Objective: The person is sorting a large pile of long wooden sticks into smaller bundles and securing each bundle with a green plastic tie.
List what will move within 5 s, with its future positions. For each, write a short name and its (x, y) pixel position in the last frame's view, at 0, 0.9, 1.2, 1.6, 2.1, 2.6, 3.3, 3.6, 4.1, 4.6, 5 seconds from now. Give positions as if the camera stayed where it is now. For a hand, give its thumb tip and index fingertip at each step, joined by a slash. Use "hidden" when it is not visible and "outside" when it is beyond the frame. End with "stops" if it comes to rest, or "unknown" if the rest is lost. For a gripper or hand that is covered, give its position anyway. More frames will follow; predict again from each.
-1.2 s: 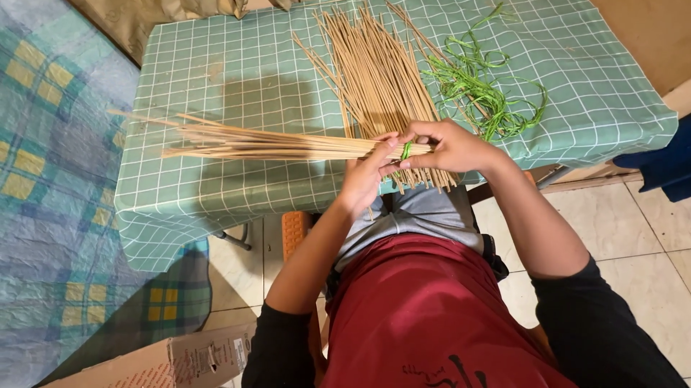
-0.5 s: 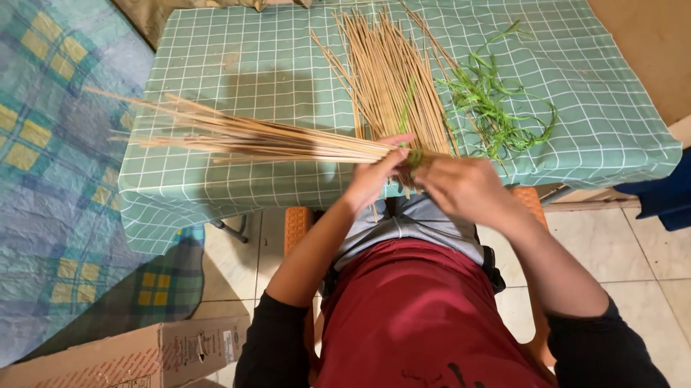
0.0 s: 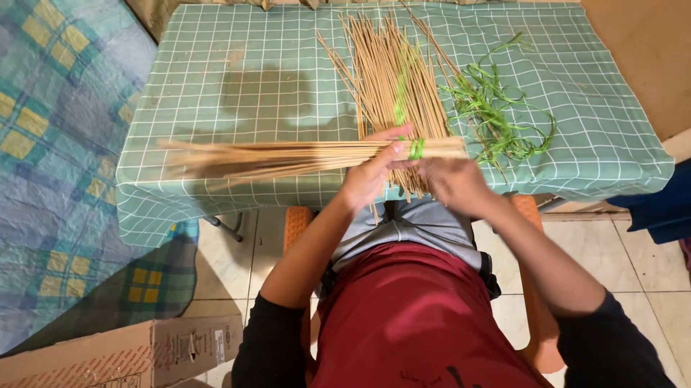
bundle of long wooden sticks: (311, 156) (293, 168) (294, 167) (301, 144) (300, 151) (288, 160) (284, 155) (305, 139) (274, 142) (265, 154) (277, 142)
green plastic tie: (416, 149) (407, 133) (402, 130) (430, 180) (403, 145) (401, 141) (400, 149) (408, 166) (401, 155) (389, 144) (398, 155)
left hand: (404, 148)/(413, 131) (387, 132)/(394, 120) (388, 128)/(392, 118) (415, 176)/(423, 169) (386, 139)/(390, 129) (386, 137)/(391, 129) (387, 142)/(388, 131) (397, 156)/(400, 134) (391, 148)/(396, 132) (377, 134)/(381, 122) (393, 141)/(381, 114)
right hand: (429, 179)/(424, 176) (413, 180)/(405, 168) (400, 203)/(394, 198) (476, 158)/(472, 155) (420, 199)/(408, 192) (424, 187)/(414, 190) (406, 194)/(406, 194) (416, 145)/(421, 140) (419, 171)/(415, 171) (401, 181)/(399, 180) (401, 151)/(398, 149)

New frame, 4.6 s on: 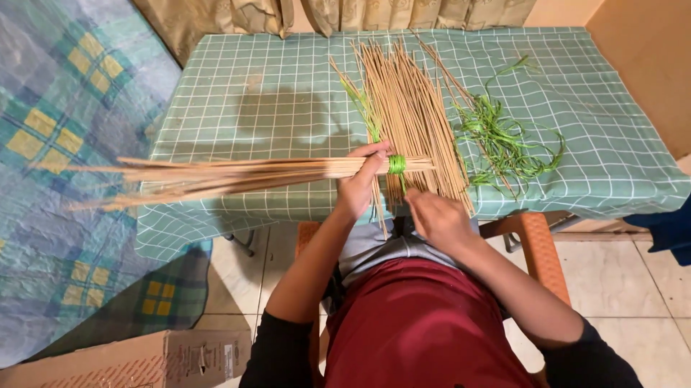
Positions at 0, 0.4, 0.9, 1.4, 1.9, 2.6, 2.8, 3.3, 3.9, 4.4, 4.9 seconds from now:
bundle of long wooden sticks: (279, 172) (290, 161) (294, 158) (294, 176) (289, 164) (284, 172) (287, 164) (293, 156) (303, 148) (369, 111) (472, 113)
green plastic tie: (396, 164) (405, 174) (408, 179) (417, 191) (412, 196) (414, 198) (412, 195) (412, 192) (418, 195) (448, 204) (499, 176)
left hand: (384, 154)/(388, 143) (400, 161)/(388, 135) (404, 164)/(396, 155) (412, 181)/(412, 179) (413, 191)/(412, 188) (427, 187)/(422, 184) (417, 184)/(412, 185) (405, 178)/(400, 176) (409, 179)/(396, 175) (430, 196)/(426, 177) (376, 164)/(380, 163)
right hand: (408, 199)/(406, 198) (408, 170)/(405, 168) (415, 174)/(418, 170) (415, 179)/(424, 175) (424, 195)/(417, 188) (425, 194)/(422, 184) (421, 193)/(422, 184) (425, 199)/(426, 191) (432, 205)/(441, 199) (430, 214)/(435, 182) (484, 186)/(493, 164)

